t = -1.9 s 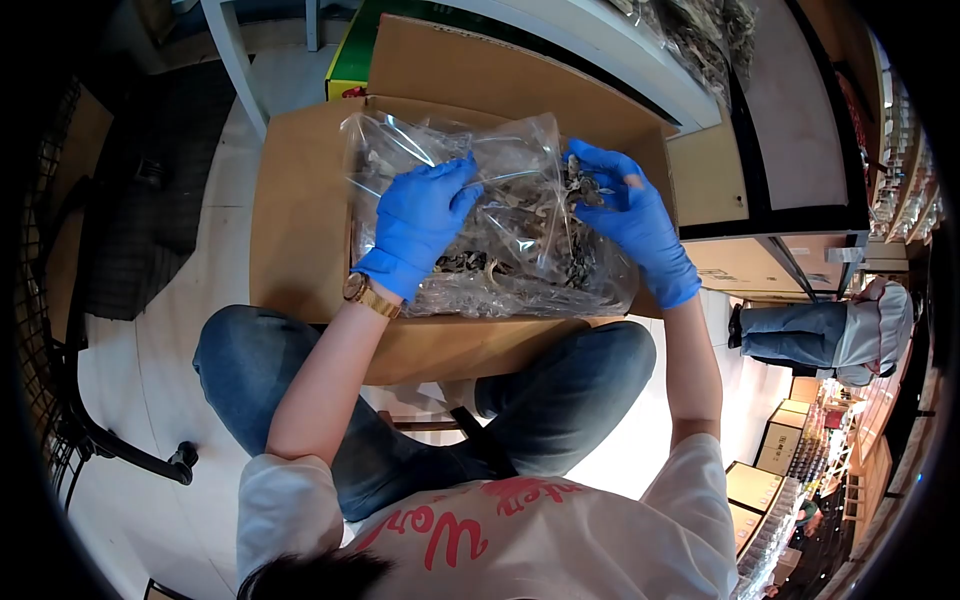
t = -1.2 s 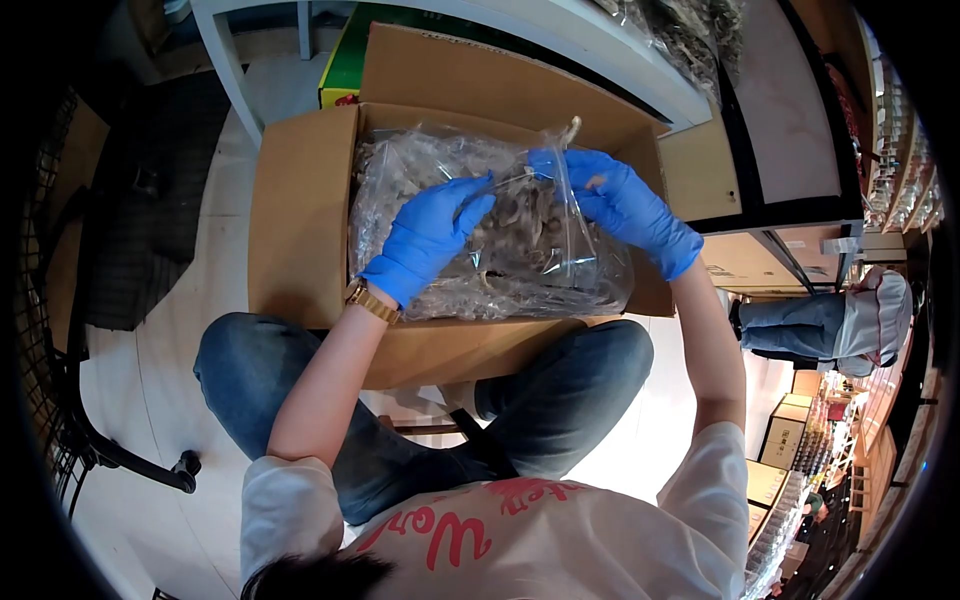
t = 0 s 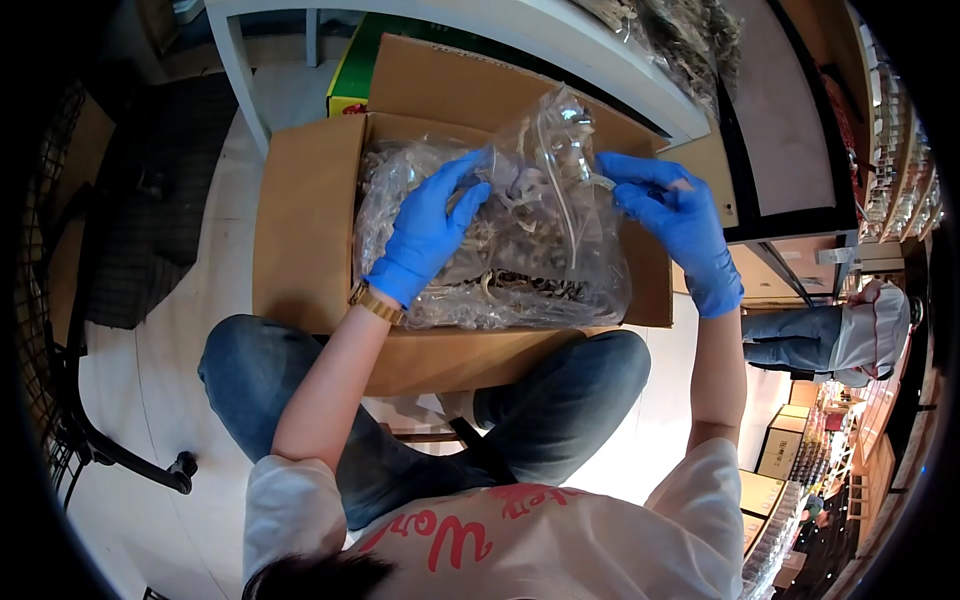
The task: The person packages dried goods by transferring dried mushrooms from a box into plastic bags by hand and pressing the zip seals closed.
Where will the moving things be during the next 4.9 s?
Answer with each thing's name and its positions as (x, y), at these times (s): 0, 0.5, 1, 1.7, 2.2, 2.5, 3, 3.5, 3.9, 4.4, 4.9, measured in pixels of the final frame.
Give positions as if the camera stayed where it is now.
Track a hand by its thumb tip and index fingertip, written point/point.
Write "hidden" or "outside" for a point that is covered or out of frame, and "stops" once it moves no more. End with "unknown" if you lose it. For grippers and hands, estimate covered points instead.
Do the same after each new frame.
clear plastic zip bag: (528, 187) (515, 160) (510, 179) (507, 176) (514, 171) (521, 180) (522, 199) (533, 228) (537, 229) (524, 233) (532, 219)
handful of dried mushrooms: hidden hidden hidden hidden hidden hidden (614, 226) (676, 188) (611, 187) (570, 214) (561, 206)
left hand: (487, 190)/(481, 153) (456, 159)/(451, 126) (460, 164)/(462, 130) (455, 163)/(457, 134) (467, 168)/(463, 138) (472, 180)/(473, 142) (475, 190)/(475, 154) (498, 220)/(497, 189) (493, 220)/(496, 188) (494, 224)/(495, 194) (494, 213)/(501, 175)
right hand: (625, 188)/(613, 159) (528, 241)/(531, 216) (477, 270)/(475, 253) (458, 271)/(473, 218) (456, 253)/(466, 223) (486, 260)/(493, 236) (591, 233)/(613, 209) (660, 193)/(686, 166) (598, 202)/(617, 166) (561, 239)/(552, 195) (599, 231)/(585, 180)

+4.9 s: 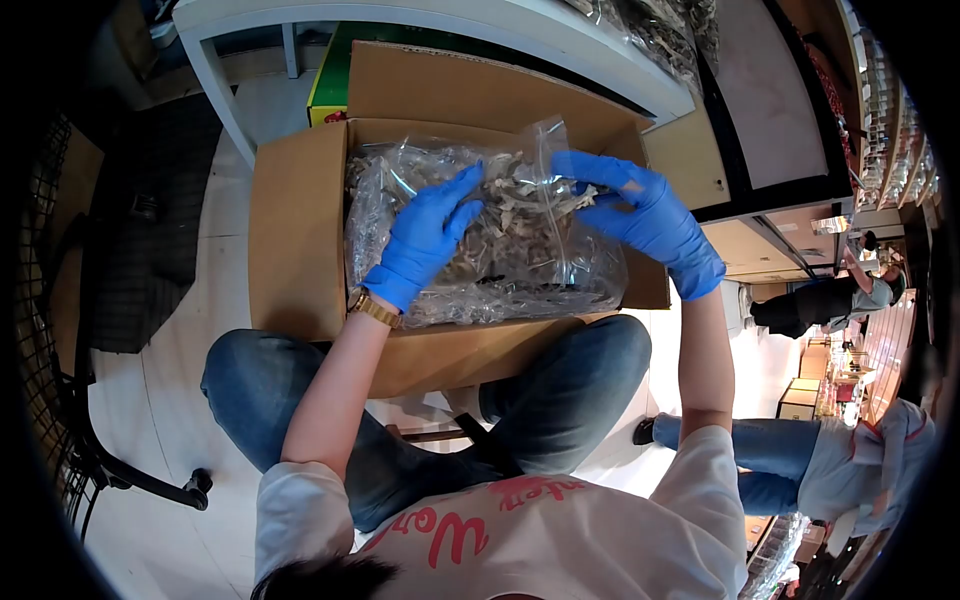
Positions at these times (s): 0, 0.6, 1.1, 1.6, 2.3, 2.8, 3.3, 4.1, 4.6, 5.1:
clear plastic zip bag: (514, 210) (514, 198) (519, 214) (531, 212) (550, 213) (457, 186) (476, 185) (509, 226) (479, 231) (478, 238)
handful of dried mushrooms: hidden hidden hidden hidden hidden hidden hidden (513, 228) (522, 213) (631, 202)
left hand: (476, 208)/(480, 169) (476, 202)/(477, 159) (481, 210)/(484, 166) (491, 220)/(486, 154) (515, 261)/(519, 243) (417, 199)/(421, 169) (416, 198)/(423, 169) (453, 215)/(450, 214) (418, 221)/(392, 232) (435, 248)/(441, 177)
right hand: (582, 216)/(562, 166) (606, 165)/(596, 154) (591, 196)/(583, 167) (601, 185)/(593, 179) (612, 152)/(603, 146) (498, 253)/(501, 211) (483, 258)/(484, 236) (510, 245)/(511, 223) (513, 224)/(523, 200) (606, 220)/(627, 185)

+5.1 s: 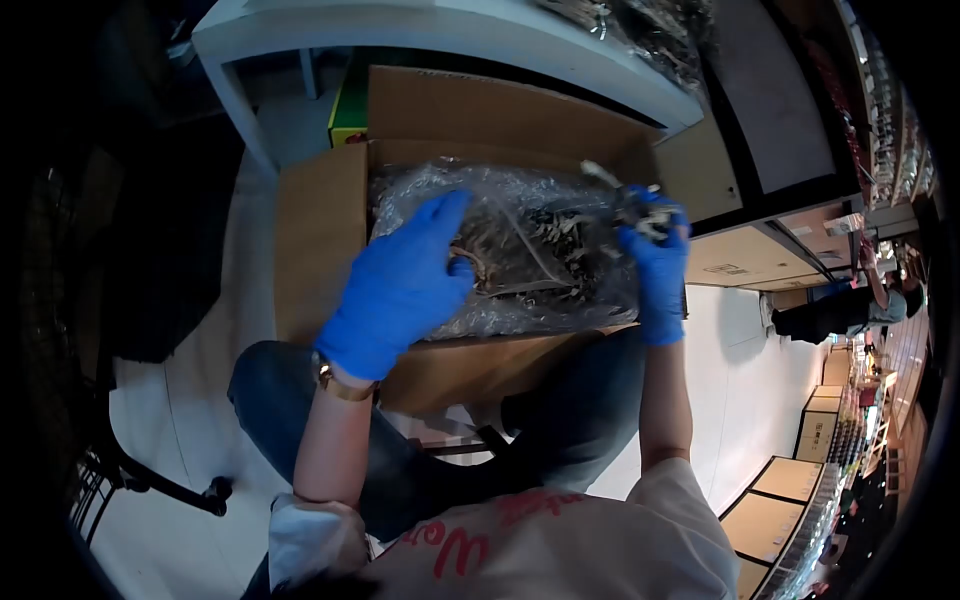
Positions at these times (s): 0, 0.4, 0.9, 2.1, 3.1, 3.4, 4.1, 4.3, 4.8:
clear plastic zip bag: (495, 252) (527, 255) (501, 254) (501, 226) (503, 238) (500, 236) (503, 241) (504, 246) (522, 242)
handful of dried mushrooms: (642, 213) (627, 194) (502, 212) hidden hidden hidden hidden hidden hidden
handful of dried mushrooms: hidden hidden hidden hidden hidden (545, 231) (563, 238) (601, 234) (656, 210)
left hand: (454, 261)/(459, 194) (495, 267)/(496, 194) (496, 250)/(481, 184) (441, 223)/(459, 179) (440, 235)/(468, 195) (438, 235)/(465, 196) (449, 242)/(473, 200) (464, 247)/(484, 204) (490, 248)/(495, 190)
right hand: (619, 231)/(638, 196) (604, 225)/(635, 166) (523, 257)/(502, 215) (551, 250)/(560, 225) (533, 248)/(536, 218) (540, 244)/(541, 219) (561, 247)/(556, 233) (592, 244)/(592, 229) (651, 221)/(648, 200)

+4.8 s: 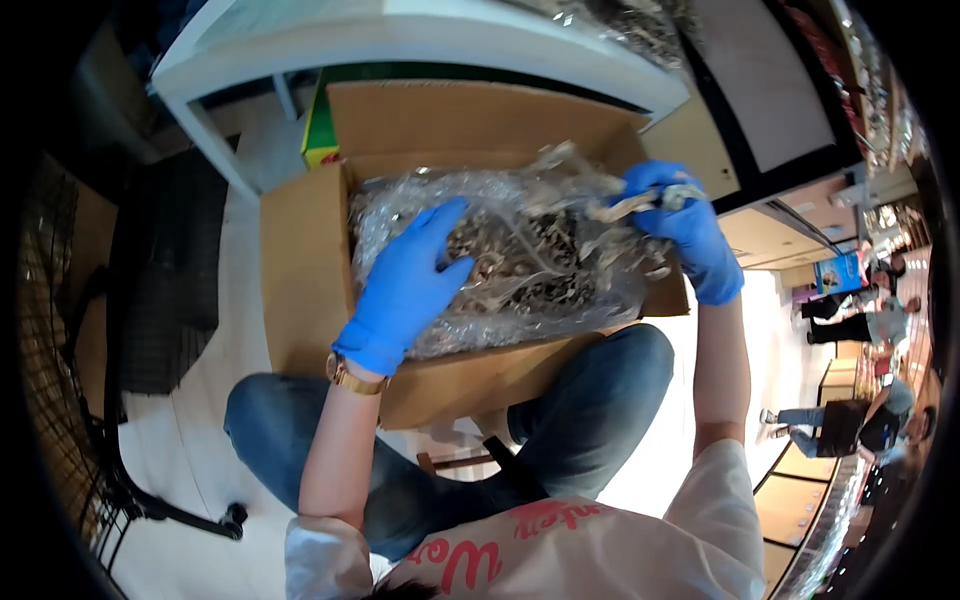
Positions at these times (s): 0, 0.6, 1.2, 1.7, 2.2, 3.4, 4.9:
clear plastic zip bag: (495, 255) (487, 252) (488, 281) (443, 219) (332, 254) (295, 248) (473, 242)
handful of dried mushrooms: (638, 206) (492, 209) (475, 243) hidden hidden hidden hidden
left hand: (462, 265)/(462, 203) (451, 257)/(448, 197) (462, 260)/(465, 237) (407, 229)/(414, 212) (297, 207)/(304, 173) (277, 218)/(280, 188) (454, 258)/(458, 243)
right hand: (633, 218)/(628, 195) (513, 218)/(474, 205) (476, 266)/(457, 252) (560, 153)/(546, 142) (410, 286)/(408, 242) (417, 275)/(415, 256) (636, 222)/(653, 202)

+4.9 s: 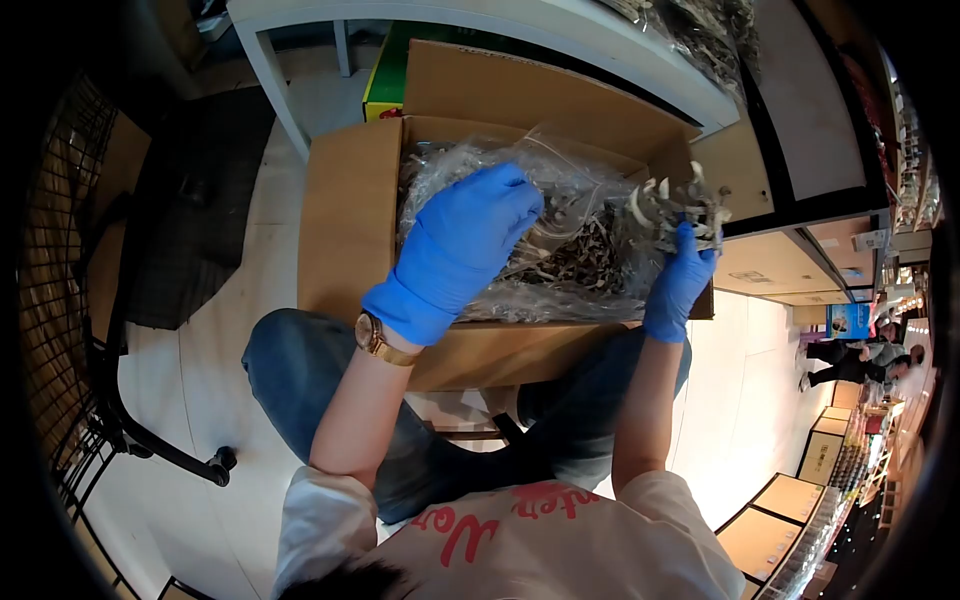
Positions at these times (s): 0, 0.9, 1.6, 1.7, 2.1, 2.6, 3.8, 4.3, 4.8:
clear plastic zip bag: (552, 202) (547, 246) (547, 222) (550, 218) (549, 224) (509, 224) (622, 239) stops
handful of dried mushrooms: (678, 210) (568, 202) hidden hidden hidden hidden hidden hidden hidden
left hand: (531, 214)/(539, 201) (529, 239)/(535, 227) (517, 231)/(518, 226) (516, 227)/(519, 224) (513, 249)/(517, 243) (501, 186)/(511, 164) (555, 227)/(554, 214) (538, 201)/(540, 168) (546, 208)/(546, 173)
right hand: (685, 220)/(701, 206) (567, 226)/(559, 183) (619, 171)/(616, 151) (648, 172)/(643, 159) (604, 197)/(597, 173) (596, 251)/(584, 218) (748, 262)/(744, 249) (742, 249)/(737, 242) (729, 224)/(722, 212)

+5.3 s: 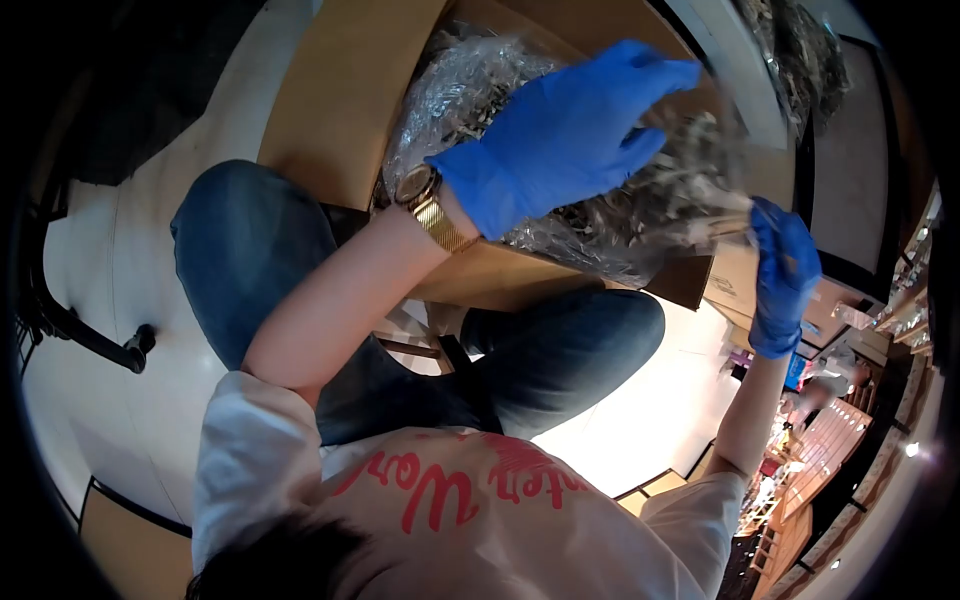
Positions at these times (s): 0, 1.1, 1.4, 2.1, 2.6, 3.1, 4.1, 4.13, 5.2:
clear plastic zip bag: (675, 180) (598, 124) (599, 129) (596, 145) (604, 146) (600, 138) (599, 124) (600, 126) (550, 156)
handful of dried mushrooms: hidden hidden hidden (685, 193) (628, 154) hidden hidden hidden hidden
left hand: (650, 137)/(681, 88) (538, 98)/(538, 90) (545, 100)/(542, 90) (563, 125)/(568, 98) (567, 143)/(589, 87) (563, 132)/(594, 86) (551, 117)/(579, 76) (553, 118)/(580, 76) (560, 139)/(583, 87)
right hand: (761, 226)/(762, 197) (586, 235)/(573, 213) (587, 234)/(578, 219) (669, 208)/(673, 187) (645, 179)/(633, 146) (583, 199)/(583, 177) (574, 174)/(570, 159) (580, 174)/(577, 160) (596, 170)/(602, 124)

